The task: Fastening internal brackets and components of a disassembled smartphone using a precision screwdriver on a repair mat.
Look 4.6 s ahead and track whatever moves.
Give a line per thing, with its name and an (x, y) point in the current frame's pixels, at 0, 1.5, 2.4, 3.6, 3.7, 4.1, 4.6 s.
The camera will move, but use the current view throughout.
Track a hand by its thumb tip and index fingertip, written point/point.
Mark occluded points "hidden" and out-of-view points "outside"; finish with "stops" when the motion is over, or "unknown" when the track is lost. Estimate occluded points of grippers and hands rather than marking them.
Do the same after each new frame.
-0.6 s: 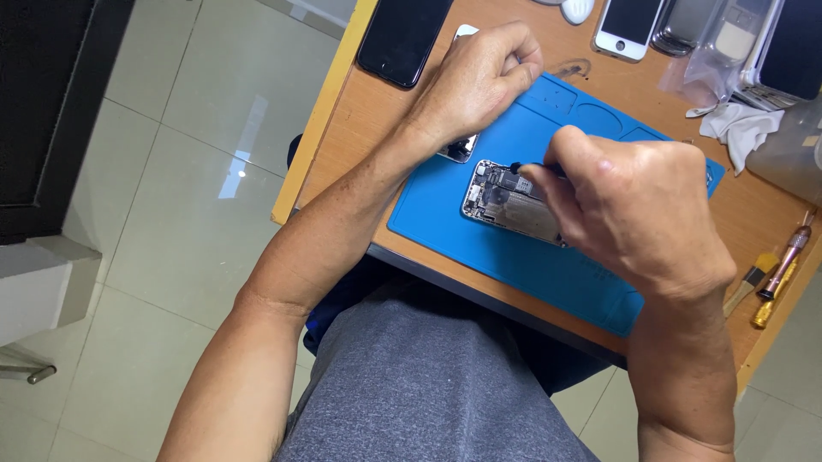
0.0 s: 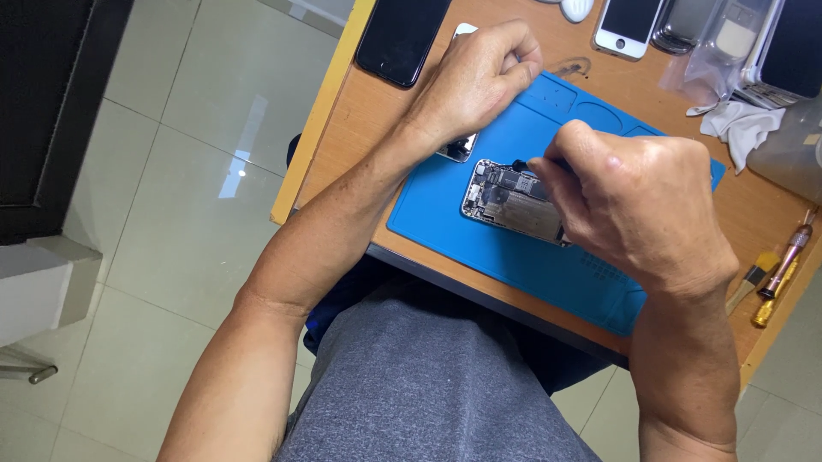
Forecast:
black precision screwdriver: (532, 166) (531, 172) (612, 161) (624, 199) stops
metal tweezers: hidden hidden hidden (637, 193) (634, 191) (574, 197) (527, 189)
right hand: (539, 158)/(576, 171) (537, 170)/(538, 168) (616, 168)/(612, 157) (633, 202)/(646, 196) (635, 199)/(648, 198) (580, 213)/(584, 190) (538, 200)/(542, 196)

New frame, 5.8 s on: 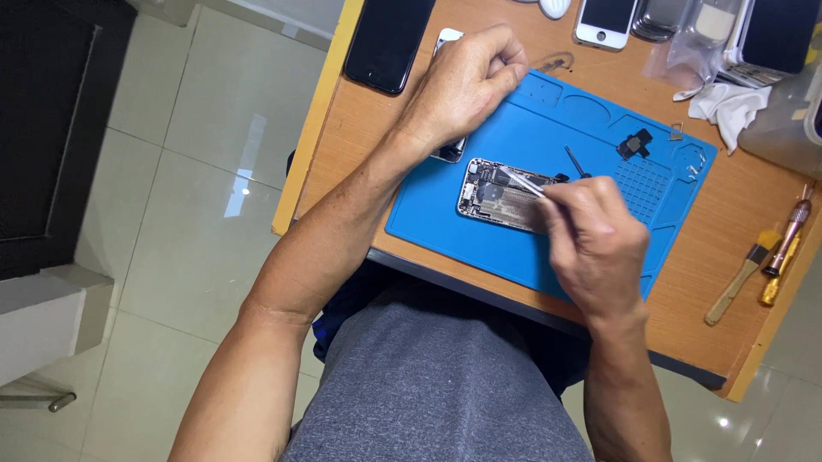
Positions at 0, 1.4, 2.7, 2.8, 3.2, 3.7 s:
metal tweezers: (530, 187) (599, 179) (637, 187) (655, 196) (682, 215) (686, 212)
left hand: (516, 70)/(516, 79) (557, 116)/(557, 125) (565, 131)/(551, 148) stops
right hand: (544, 197)/(545, 192) (612, 188)/(609, 185) (638, 190)/(645, 179) (651, 199)/(660, 190) (680, 227)/(690, 224) (640, 236)/(665, 218)

